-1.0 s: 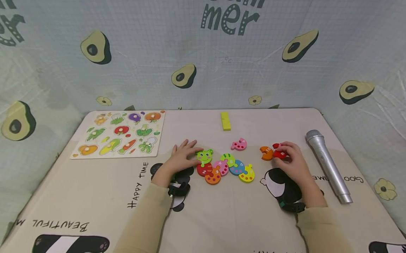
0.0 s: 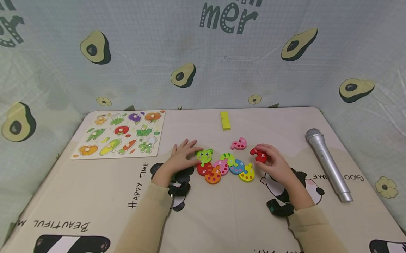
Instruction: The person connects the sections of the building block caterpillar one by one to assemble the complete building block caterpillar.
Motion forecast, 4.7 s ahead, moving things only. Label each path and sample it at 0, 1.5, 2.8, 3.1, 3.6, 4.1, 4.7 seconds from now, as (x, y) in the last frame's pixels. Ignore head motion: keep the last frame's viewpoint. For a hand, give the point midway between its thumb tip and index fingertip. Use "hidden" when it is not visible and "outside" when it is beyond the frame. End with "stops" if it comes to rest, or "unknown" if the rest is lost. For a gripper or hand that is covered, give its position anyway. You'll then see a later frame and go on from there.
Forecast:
red caterpillar block: (259, 155) (253, 164) stops
right hand: (252, 156) (246, 164) (248, 163) (249, 163) (249, 165) (250, 157) (235, 145)

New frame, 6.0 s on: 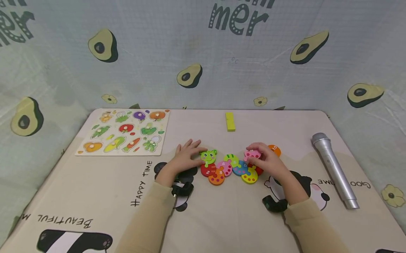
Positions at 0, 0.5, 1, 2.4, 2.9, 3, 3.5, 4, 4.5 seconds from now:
pink caterpillar block: (252, 155) (253, 154) (255, 153) (262, 158) stops
right hand: (243, 153) (247, 151) (248, 151) (260, 157) (260, 158) (260, 158) (260, 157) (271, 151) (270, 154)

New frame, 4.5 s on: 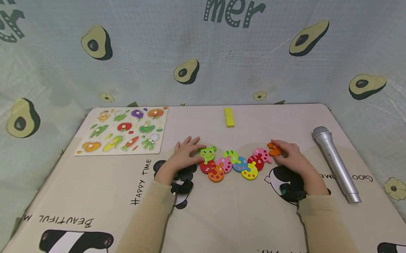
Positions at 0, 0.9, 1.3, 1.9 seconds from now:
orange caterpillar tail block: (275, 149) (273, 160) stops
right hand: (270, 149) (266, 161) stops

